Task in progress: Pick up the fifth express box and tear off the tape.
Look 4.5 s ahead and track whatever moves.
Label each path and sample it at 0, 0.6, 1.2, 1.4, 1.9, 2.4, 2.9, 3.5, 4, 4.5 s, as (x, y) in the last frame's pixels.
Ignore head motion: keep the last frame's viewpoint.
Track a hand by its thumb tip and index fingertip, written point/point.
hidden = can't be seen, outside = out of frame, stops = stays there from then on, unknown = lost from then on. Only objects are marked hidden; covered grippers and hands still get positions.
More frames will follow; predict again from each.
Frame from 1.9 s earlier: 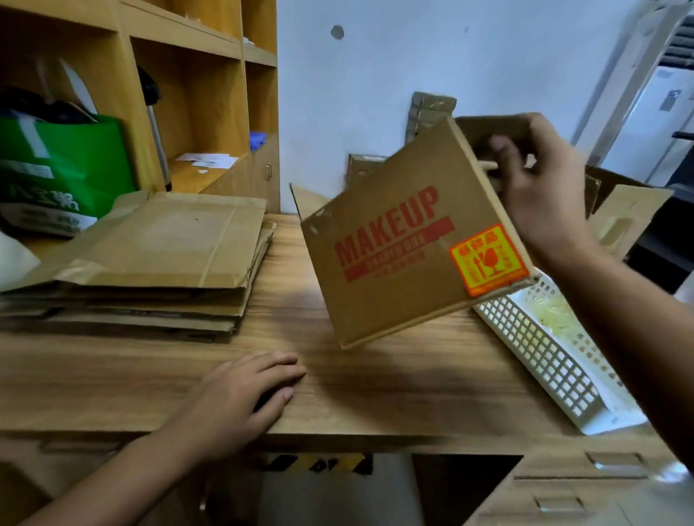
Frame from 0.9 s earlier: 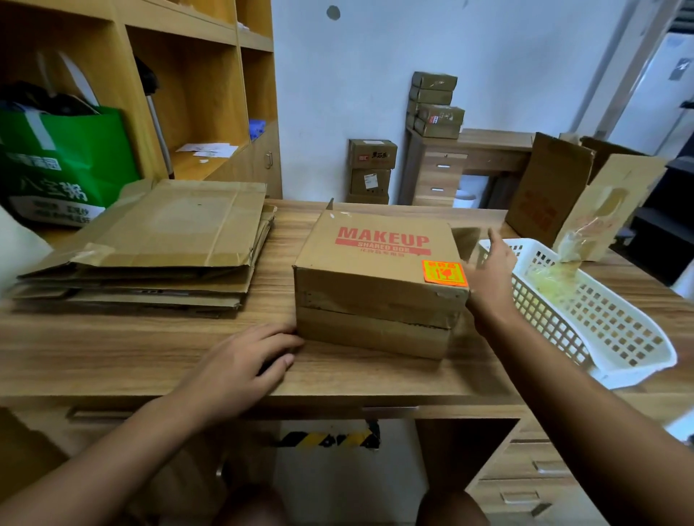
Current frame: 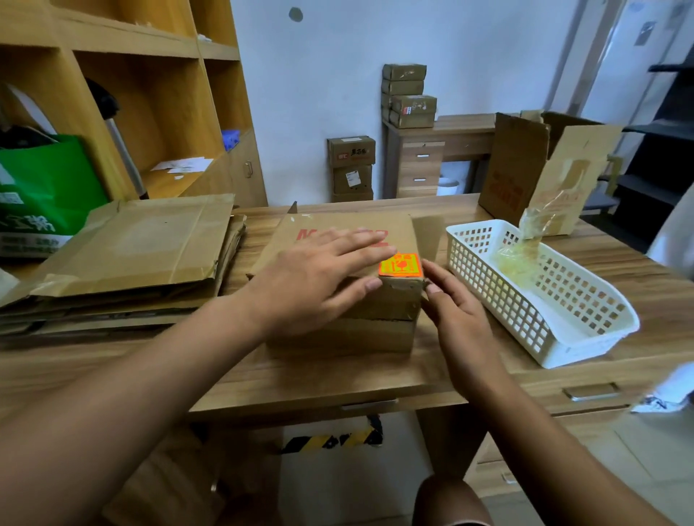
left hand: (377, 278)/(394, 244) (388, 283)/(398, 243) (378, 258)/(386, 249) (393, 264)/(380, 259) (377, 257)/(392, 240) (377, 255)/(394, 240) (378, 256)/(393, 239) (378, 256)/(392, 239) (378, 256)/(393, 239) (387, 261)/(394, 238)
right hand: (430, 287)/(420, 258) (423, 318)/(419, 277) (419, 331)/(405, 299) (409, 338)/(388, 308) (419, 311)/(408, 285) (415, 305)/(406, 279) (411, 296)/(407, 273) (412, 294)/(407, 273) (413, 294)/(408, 276) (429, 276)/(426, 257)

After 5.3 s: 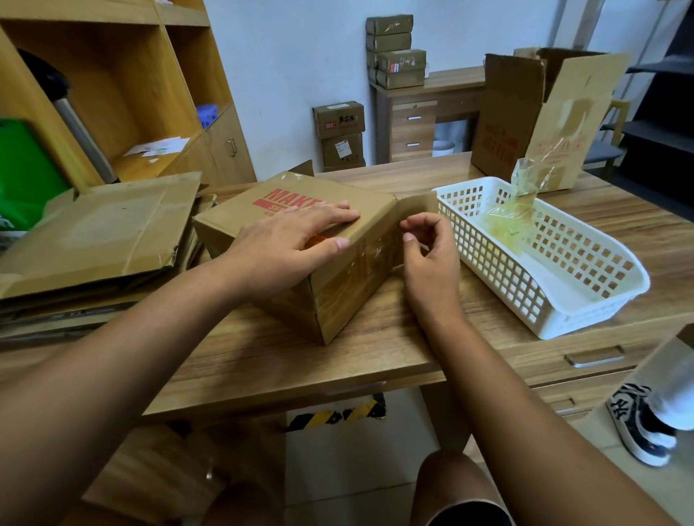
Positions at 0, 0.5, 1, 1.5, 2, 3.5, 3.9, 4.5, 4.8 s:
strip of clear packing tape: (361, 262) (361, 261) (362, 263) (366, 265) (374, 275) (366, 275) (364, 280) (329, 311) (381, 284)
right hand: (409, 236)/(407, 221) (401, 230)/(404, 222) (403, 240)/(406, 225) (397, 252)/(392, 247) (390, 289)/(387, 285) (376, 281)/(367, 280) (371, 291)/(362, 288) (334, 326)/(322, 323) (399, 287)/(405, 272)

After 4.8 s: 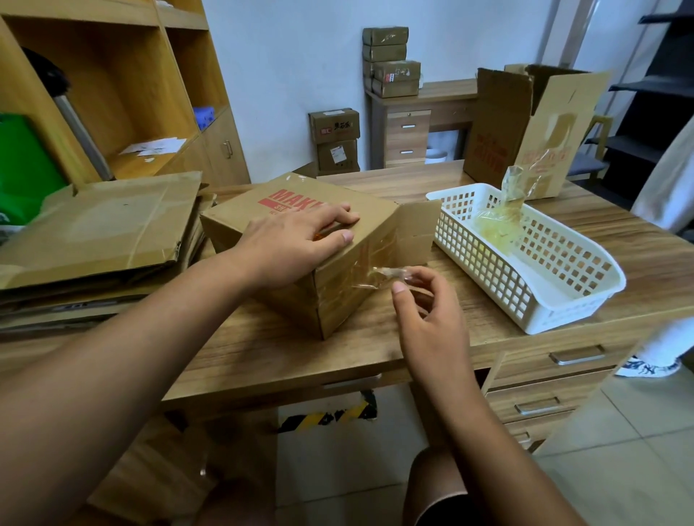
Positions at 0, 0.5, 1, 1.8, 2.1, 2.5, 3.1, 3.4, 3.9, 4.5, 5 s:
cardboard box with red MAKEUP print and orange sticker: (309, 246) (309, 246) (308, 247) (301, 246) (302, 245) (301, 245) (299, 246) (294, 245) (287, 246) (275, 249) (278, 249)
strip of clear packing tape: (383, 274) (371, 278) (353, 301) (350, 294) (353, 298) (353, 289) (340, 321) (349, 315) (344, 313) (344, 305) (353, 281)
left hand: (352, 226)/(359, 211) (352, 227)/(360, 211) (352, 228)/(360, 211) (351, 225)/(353, 209) (349, 224)/(353, 209) (347, 223)/(353, 208) (346, 220)/(350, 208) (344, 219)/(348, 208) (340, 217)/(342, 208) (345, 204)/(336, 206) (335, 245)/(352, 213)
right hand: (397, 282)/(402, 268) (364, 282)/(378, 258) (343, 301)/(340, 290) (369, 281)/(379, 251) (372, 269)/(377, 246) (377, 265)/(372, 264) (354, 330)/(350, 336) (337, 327)/(370, 312) (359, 328)/(365, 329) (343, 313)/(365, 274) (363, 284)/(360, 279)

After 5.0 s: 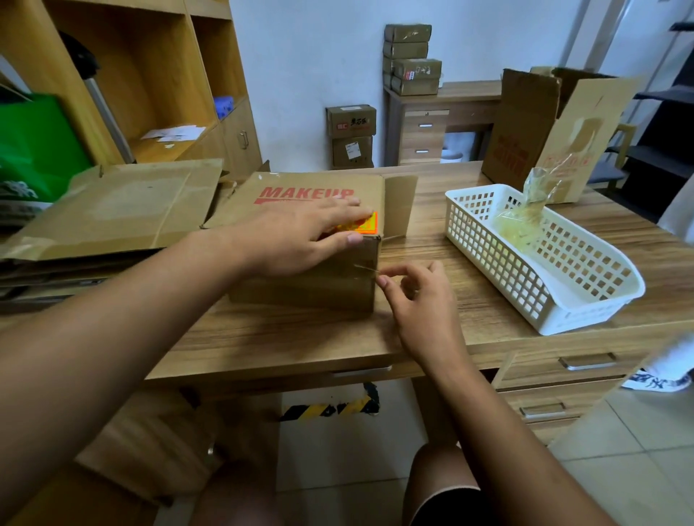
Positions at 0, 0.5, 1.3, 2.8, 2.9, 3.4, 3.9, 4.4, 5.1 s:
cardboard box with red MAKEUP print and orange sticker: (301, 236) (305, 233) (305, 230) (310, 235) (311, 234) (310, 236) (315, 236) stops
strip of clear packing tape: (372, 272) (385, 272) (369, 284) (295, 309) (297, 305) (334, 293) (346, 293) (302, 315) (366, 284)
left hand: (359, 235)/(375, 205) (357, 239)/(376, 199) (360, 231)/(367, 190) (347, 227)/(351, 190) (348, 228)/(350, 189) (322, 228)/(324, 202) (316, 237)/(327, 200) (327, 230)/(332, 196) (318, 226)/(327, 206)
right hand: (381, 276)/(379, 270) (389, 275)/(385, 274) (370, 297)/(375, 291) (304, 349)/(290, 335) (313, 345)/(297, 327) (368, 325)/(352, 323) (375, 317)/(363, 271) (313, 350)/(292, 313) (371, 292)/(379, 286)

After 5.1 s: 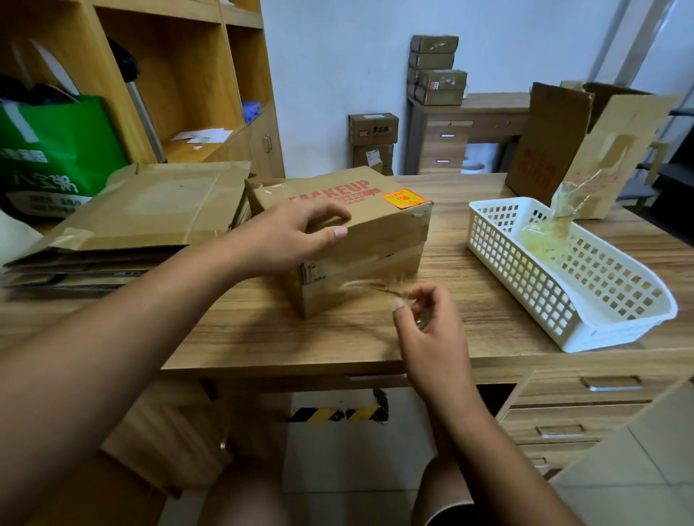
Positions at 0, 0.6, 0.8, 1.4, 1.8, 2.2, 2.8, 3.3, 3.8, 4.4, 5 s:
cardboard box with red MAKEUP print and orange sticker: (342, 236) (349, 239) (346, 237) (335, 232) (332, 232) (332, 232) (332, 234) stops
strip of clear packing tape: (388, 290) (416, 289) (397, 296) (360, 318) (379, 303) (369, 313) (350, 310) (358, 317) (383, 305) (361, 307) (327, 313)
left hand: (344, 230)/(354, 211) (348, 248)/(368, 220) (356, 246)/(372, 215) (376, 237)/(374, 204) (347, 242)/(363, 210) (353, 239)/(367, 206) (364, 238)/(372, 205) (374, 238)/(374, 203) (350, 240)/(366, 213) (364, 236)/(374, 205) (367, 232)/(374, 202)
right hand: (393, 298)/(401, 292) (429, 278)/(435, 286) (418, 286)/(420, 294) (351, 325)/(365, 283) (382, 306)/(376, 292) (366, 312)/(360, 305) (347, 329)/(345, 334) (355, 322)/(361, 332) (387, 307)/(394, 323) (358, 319)/(363, 335) (320, 345)/(327, 359)

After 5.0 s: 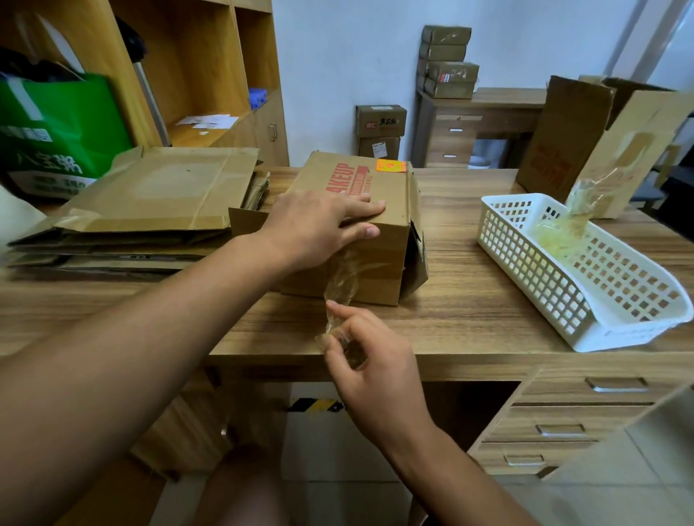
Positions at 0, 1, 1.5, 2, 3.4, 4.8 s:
strip of clear packing tape: (337, 304) (400, 276) (424, 278) (413, 304) (431, 308) (561, 191)
right hand: (329, 336)/(336, 350) (383, 291)/(378, 275) (407, 277)/(426, 256) (400, 297)/(400, 259) (415, 313)/(409, 289) (554, 206)/(571, 186)

